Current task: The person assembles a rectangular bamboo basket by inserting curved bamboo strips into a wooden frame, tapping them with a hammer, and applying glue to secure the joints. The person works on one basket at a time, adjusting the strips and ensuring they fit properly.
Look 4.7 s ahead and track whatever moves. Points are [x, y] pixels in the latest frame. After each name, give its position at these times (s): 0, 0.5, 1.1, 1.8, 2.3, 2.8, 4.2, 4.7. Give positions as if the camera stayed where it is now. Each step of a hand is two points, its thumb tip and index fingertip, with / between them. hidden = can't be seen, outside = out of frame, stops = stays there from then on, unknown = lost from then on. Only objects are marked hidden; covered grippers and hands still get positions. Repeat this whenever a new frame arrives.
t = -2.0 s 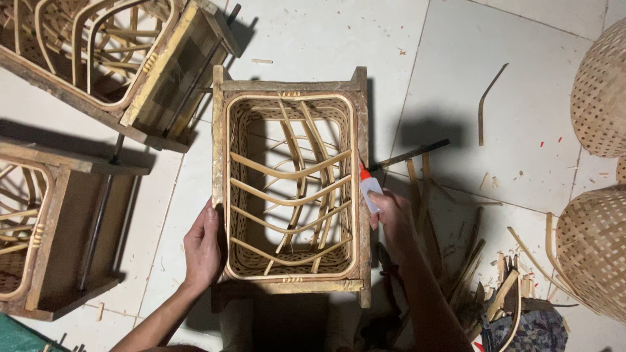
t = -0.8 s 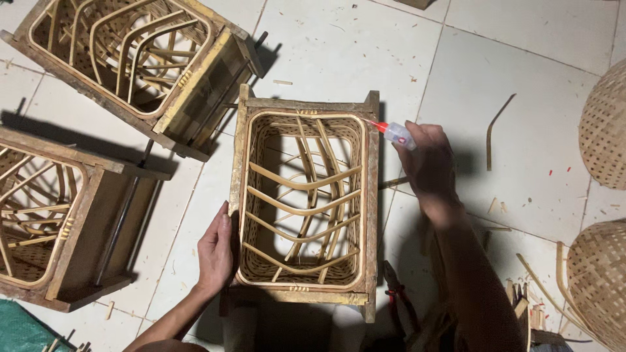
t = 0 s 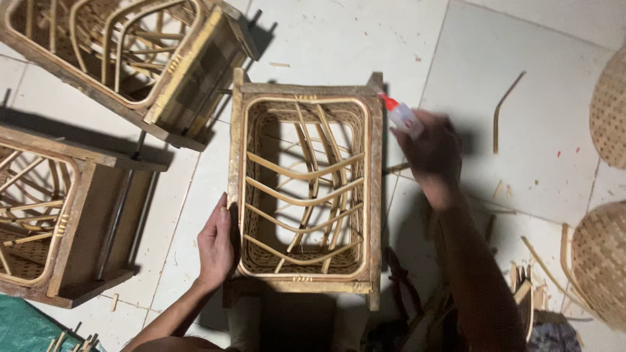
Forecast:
wooden mold with bamboo basket: [304, 189] [302, 188] [303, 186] [300, 185] [300, 185] [299, 181] [307, 177] [302, 176]
glue bottle with red nozzle: [404, 118] [380, 226] [381, 250] [374, 259] [375, 234] [389, 281] [372, 302] [351, 305]
left hand: [224, 214]/[224, 197] [223, 214]/[223, 196] [222, 213]/[221, 196] [219, 214]/[218, 197] [217, 215]/[218, 197] [211, 216]/[214, 199] [229, 284]/[213, 250] [241, 292]/[216, 252]
right hand: [399, 137]/[408, 124] [384, 231]/[376, 235] [389, 253]/[375, 255] [378, 260]/[367, 265] [381, 233]/[369, 245] [391, 289]/[382, 287] [379, 314]/[384, 289] [362, 314]/[361, 290]

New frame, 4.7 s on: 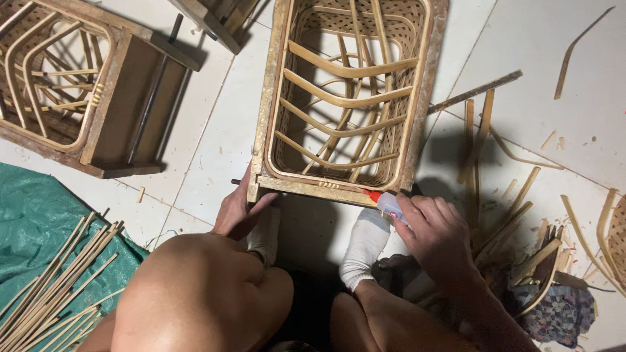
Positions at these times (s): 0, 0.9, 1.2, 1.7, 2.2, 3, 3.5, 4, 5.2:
wooden mold with bamboo basket: [347, 90] [353, 87] [353, 87] [355, 79] [337, 89] [360, 95] [369, 101] [382, 116] [402, 117]
wooden mold with bamboo basket: [70, 80] [70, 80] [70, 80] [70, 80] [70, 80] [70, 80] [82, 81] [121, 88] [79, 54]
glue bottle with red nozzle: [390, 206] [374, 198] [365, 195] [392, 186] [575, 186] [598, 179] stops
left hand: [275, 196]/[254, 155] [274, 193]/[254, 155] [277, 193]/[256, 155] [277, 190]/[261, 154] [272, 199]/[264, 175] [159, 128]/[121, 116] [75, 152]/[78, 155] [94, 141]/[101, 131] [80, 115]/[82, 115]
right hand: [397, 222]/[401, 197] [381, 216]/[383, 192] [376, 216]/[375, 191] [397, 200]/[404, 185] [555, 189]/[553, 195] [587, 120]/outside [476, 121]/[471, 120] [480, 157]/[464, 160] [463, 175]/[456, 174]

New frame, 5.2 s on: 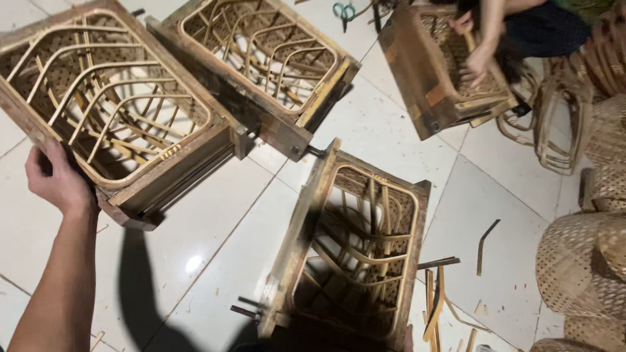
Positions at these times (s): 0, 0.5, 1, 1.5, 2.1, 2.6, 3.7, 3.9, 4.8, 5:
wooden mold with bamboo basket: [350, 249] [302, 239] [297, 235] [289, 253] [314, 257] [317, 264] [155, 249] [94, 258] [3, 252] outside
wooden mold with bamboo basket: [112, 108] [73, 107] [73, 107] [73, 107] [46, 75] [44, 58] stops
left hand: [47, 144]/[43, 142] [68, 246]/[100, 241] outside/[183, 341] outside/[135, 339] [71, 142]/[57, 147] [120, 129]/[94, 142] [30, 216]/[68, 240] outside/[6, 218] outside [16, 225]/outside
right hand: [384, 311]/[377, 308] [319, 339]/[314, 335] [388, 189]/[386, 193] [385, 227]/[384, 236] [409, 237]/[402, 245] [411, 239]/[408, 249] [270, 286]/[266, 275] [204, 310]/[200, 306] outside/[121, 325] [164, 285]/[176, 259]

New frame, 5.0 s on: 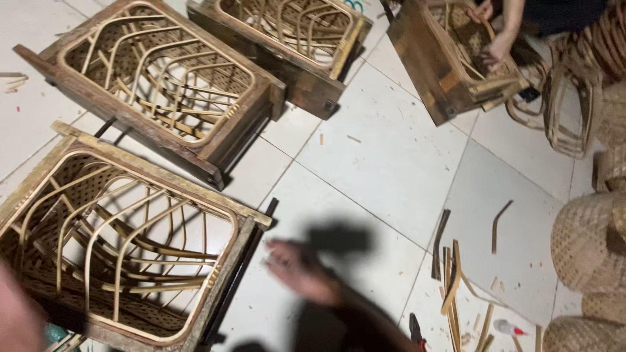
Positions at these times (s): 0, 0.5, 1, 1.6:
wooden mold with bamboo basket: [286, 37] [286, 37] outside [292, 27]
left hand: [141, 226]/[103, 218] [204, 270]/[126, 246] [332, 58]/[306, 35] [325, 93]/[309, 80]
right hand: [267, 267]/[269, 245] [338, 211]/[346, 193] [372, 201]/[380, 191] [362, 210]/[374, 199]

